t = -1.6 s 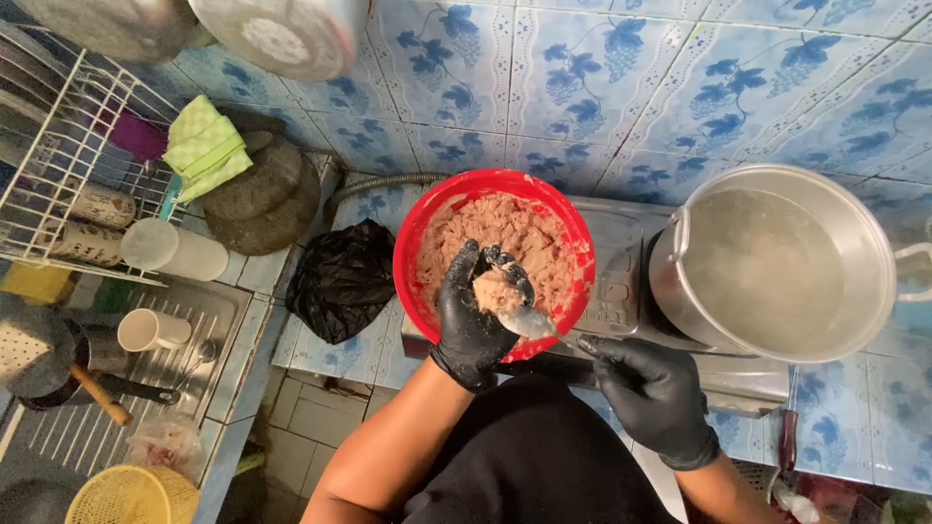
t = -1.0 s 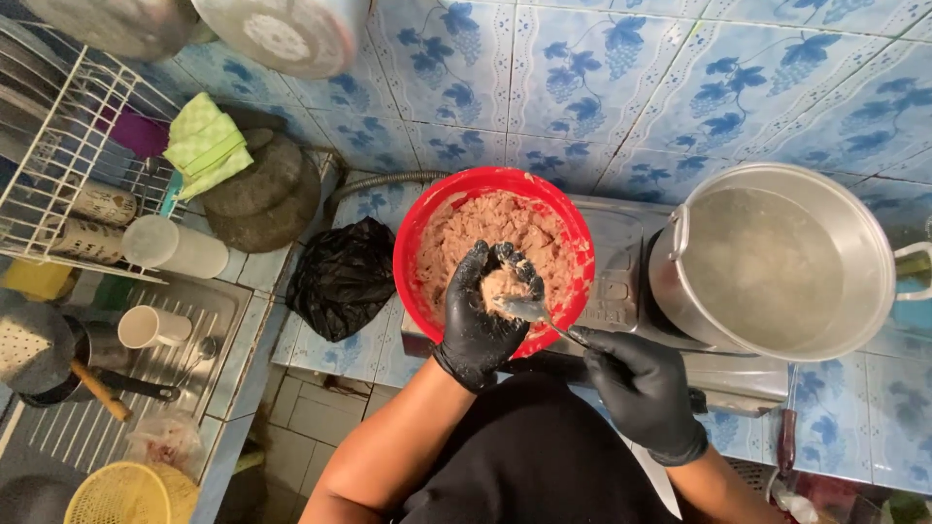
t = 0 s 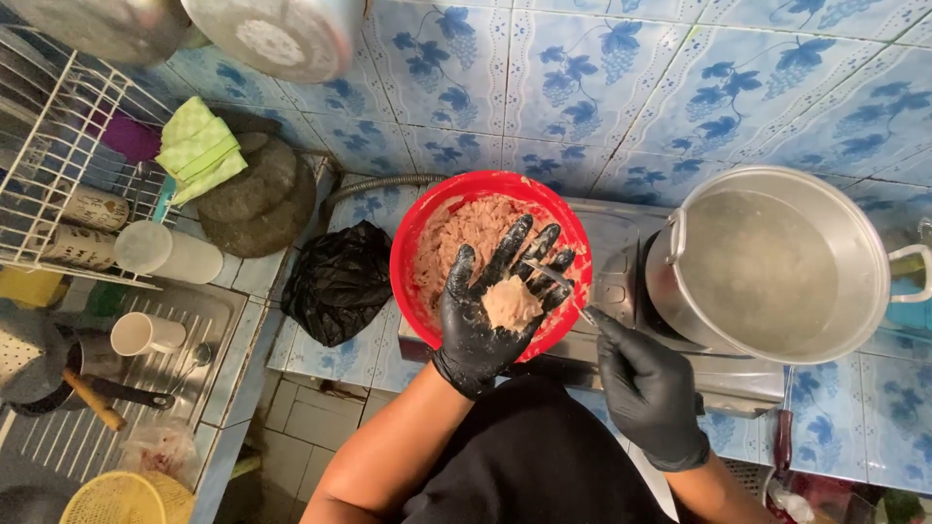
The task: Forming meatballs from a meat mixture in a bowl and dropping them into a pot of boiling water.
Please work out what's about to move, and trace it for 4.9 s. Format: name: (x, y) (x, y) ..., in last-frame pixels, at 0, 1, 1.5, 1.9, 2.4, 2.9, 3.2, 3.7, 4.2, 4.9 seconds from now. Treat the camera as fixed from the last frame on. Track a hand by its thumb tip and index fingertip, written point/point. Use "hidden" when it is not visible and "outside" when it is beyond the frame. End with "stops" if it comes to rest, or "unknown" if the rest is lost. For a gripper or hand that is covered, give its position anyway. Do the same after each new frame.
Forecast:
metal spoon: (569, 295) (553, 314) (557, 323) (558, 318) (571, 295) (556, 332) (557, 315) (549, 315) (552, 300) (550, 313)
pinkish meatball: (510, 304) (519, 288) (517, 308) (524, 317) (520, 306) (524, 303) (519, 304) (507, 297) (509, 292) (516, 297)
left hand: (473, 248)/(531, 217) (497, 251)/(541, 246) (479, 248)/(551, 235) (493, 248)/(561, 244) (476, 246)/(547, 234) (470, 250)/(522, 231) (501, 256)/(552, 268) (494, 253)/(525, 253) (455, 251)/(516, 219) (488, 247)/(537, 250)
right hand: (604, 347)/(592, 310) (593, 358)/(580, 330) (585, 361)/(574, 333) (604, 362)/(585, 329) (617, 341)/(601, 317) (586, 354)/(570, 339) (596, 347)/(581, 325) (590, 352)/(583, 330) (582, 351)/(570, 318) (584, 356)/(575, 327)

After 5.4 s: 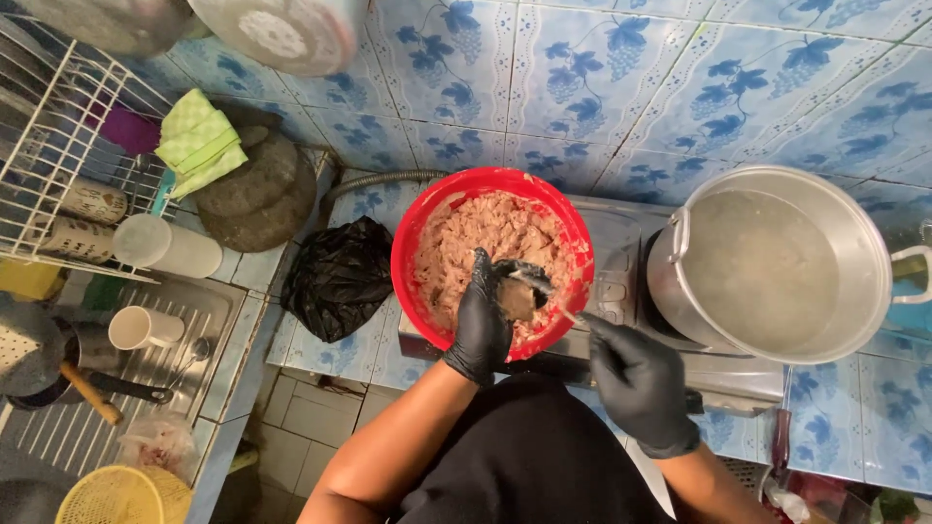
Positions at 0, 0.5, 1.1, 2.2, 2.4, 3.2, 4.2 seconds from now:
metal spoon: (555, 301) (559, 305) (526, 335) (526, 327) (517, 346) (535, 328) (578, 308)
pinkish meatball: (515, 298) (505, 304) (490, 305) (479, 292) (484, 289) (509, 296) (545, 291)
left hand: (479, 252)/(519, 244) (468, 251)/(531, 234) (428, 262)/(495, 228) (453, 248)/(512, 237) (464, 246)/(515, 242) (452, 279)/(492, 218) (527, 246)/(568, 267)
right hand: (597, 344)/(585, 317) (599, 351)/(589, 324) (550, 373)/(540, 343) (562, 388)/(557, 357) (560, 399)/(552, 373) (555, 373)/(543, 339) (608, 356)/(601, 325)

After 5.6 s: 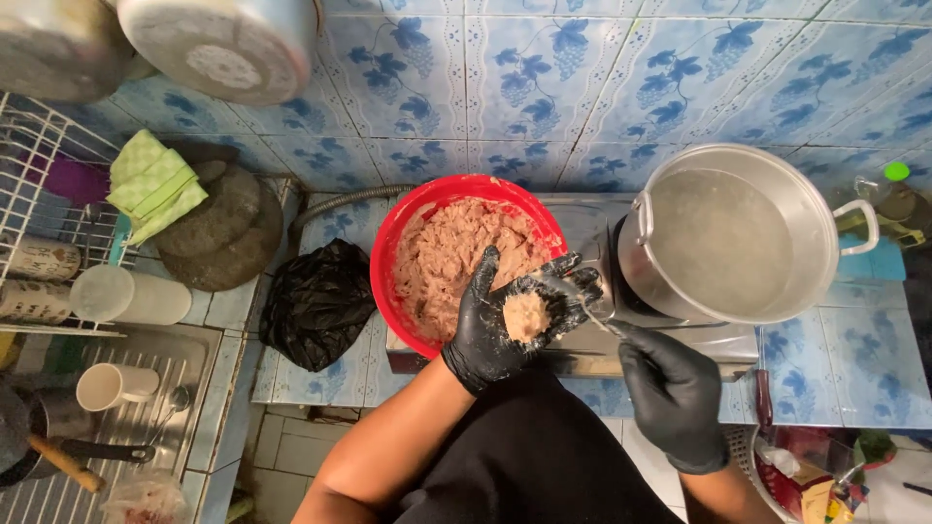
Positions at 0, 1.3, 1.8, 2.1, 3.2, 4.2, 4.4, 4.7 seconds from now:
metal spoon: (581, 303) (755, 280) (746, 252) (769, 238) (533, 252) (518, 260) (513, 263) (494, 284)
pinkish meatball: (524, 316) (752, 248) (733, 240) (712, 221) (712, 221) (712, 221) (712, 221) hidden
left hand: (492, 248)/(574, 256) (501, 269)/(538, 277) (504, 263)/(538, 275) (504, 261)/(538, 273) (461, 269)/(461, 260) (345, 302)/(415, 261) (344, 310)/(415, 263) (345, 312)/(412, 260)
right hand: (626, 353)/(621, 328) (770, 310)/(764, 303) (764, 267)/(755, 258) (790, 266)/(778, 256) (548, 282)/(541, 266) (526, 281)/(525, 278) (525, 281)/(525, 287) (512, 291)/(509, 296)

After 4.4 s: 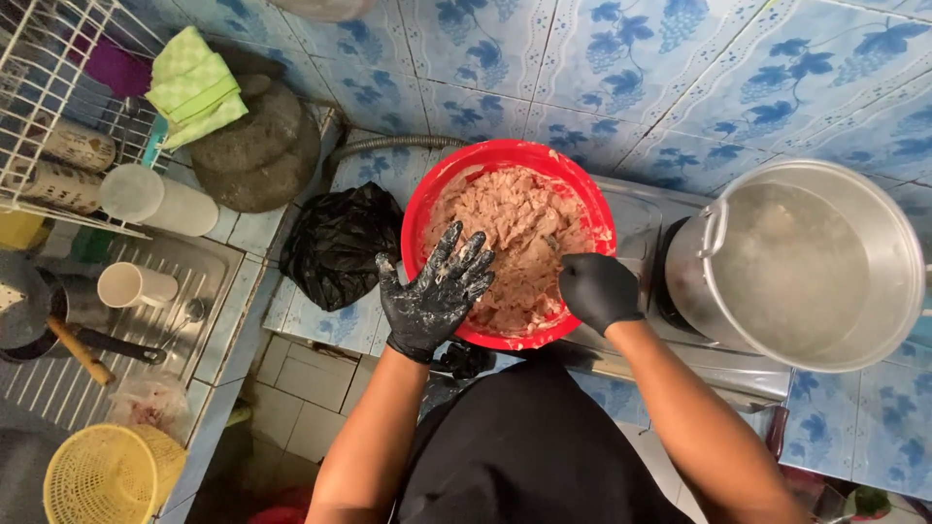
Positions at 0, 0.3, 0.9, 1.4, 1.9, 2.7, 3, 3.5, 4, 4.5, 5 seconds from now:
metal spoon: (556, 249) (532, 268) (532, 281) (545, 277) (541, 289) (564, 238) (540, 240) (521, 255) (540, 234) (519, 264) (531, 273)
pinkish meatball: hidden hidden (494, 266) (501, 257) (494, 272) (462, 243) (462, 241) (462, 239) (456, 238) (484, 250) (487, 257)
left hand: (372, 265)/(454, 229) (374, 268)/(452, 226) (441, 230)/(499, 225) (476, 229)/(515, 233) (483, 244)/(514, 255) (439, 219)/(477, 217) (417, 214)/(473, 213) (410, 211)/(475, 209) (407, 214)/(465, 207) (475, 222)/(509, 229) (475, 253)/(498, 232)
right hand: (565, 271)/(562, 276) (550, 280)/(544, 283) (571, 298)/(558, 287) (577, 287)/(574, 280) (577, 295)/(576, 290) (578, 264)/(576, 254) (546, 271)/(548, 252) (536, 276)/(536, 261) (564, 263)/(559, 248) (542, 269)/(545, 274) (559, 279)/(564, 285)

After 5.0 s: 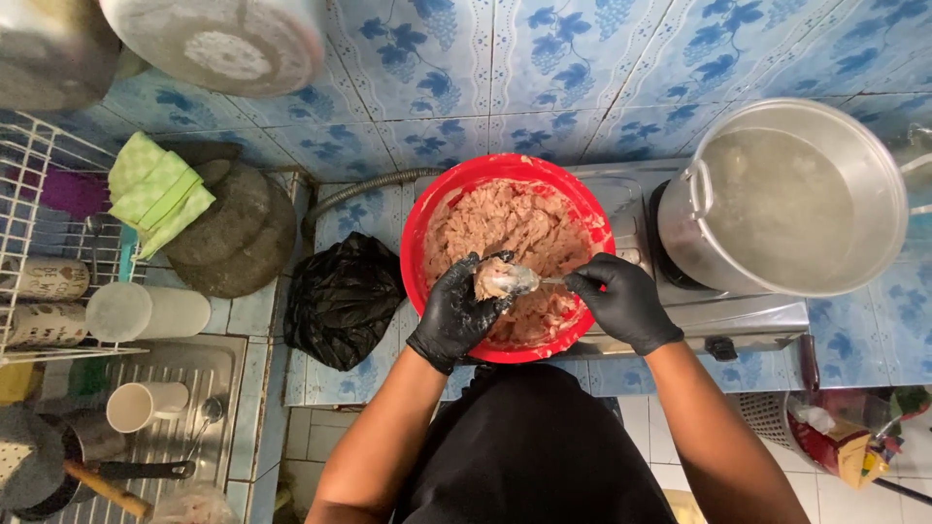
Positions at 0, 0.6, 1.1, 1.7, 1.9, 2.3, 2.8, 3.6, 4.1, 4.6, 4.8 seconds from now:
metal spoon: (539, 281) (580, 235) (534, 249) (530, 270) (523, 280) (516, 281) (525, 267) (563, 268) (519, 298) (534, 292) (545, 292)
pinkish meatball: (492, 278) (458, 267) (448, 271) (445, 270) (447, 269) (448, 269) (468, 264) (477, 267) (486, 280) stops
left hand: (480, 278)/(495, 251) (461, 252)/(463, 249) (431, 257)/(447, 240) (411, 249)/(443, 237) (412, 247)/(449, 236) (410, 248)/(448, 235) (456, 254)/(463, 232) (456, 240)/(477, 235) (474, 243)/(495, 236) (466, 241)/(507, 239) (476, 244)/(500, 243)
right hand: (567, 279)/(573, 284) (597, 256)/(601, 257) (550, 269)/(553, 269) (550, 291)/(552, 295) (537, 295)/(540, 303) (539, 284)/(535, 287) (563, 287)/(551, 274) (589, 290)/(582, 279) (545, 319)/(532, 314) (557, 309)/(556, 298) (573, 311)/(570, 303)

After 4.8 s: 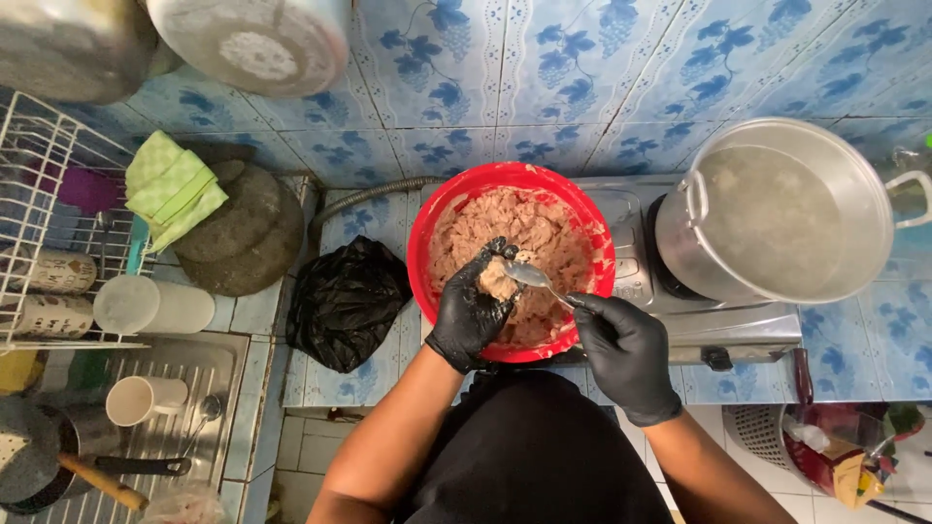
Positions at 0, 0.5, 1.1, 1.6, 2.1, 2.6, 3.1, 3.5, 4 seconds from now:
metal spoon: (549, 288) (531, 301) (535, 292) (551, 297) (589, 291) (549, 298) (546, 302) (538, 305) (553, 306)
left hand: (482, 245)/(505, 245) (482, 237)/(511, 233) (473, 231)/(510, 232) (455, 230)/(509, 225) (450, 239)/(510, 232) (460, 235)/(509, 232) (502, 268)/(525, 250) (493, 262)/(519, 252) (498, 243)/(531, 246)
right hand: (576, 307)/(572, 299) (555, 317)/(557, 309) (564, 306)/(564, 301) (583, 319)/(576, 312) (609, 303)/(607, 296) (572, 316)/(566, 304) (566, 313)/(569, 309) (554, 316)/(558, 306) (576, 314)/(575, 308)

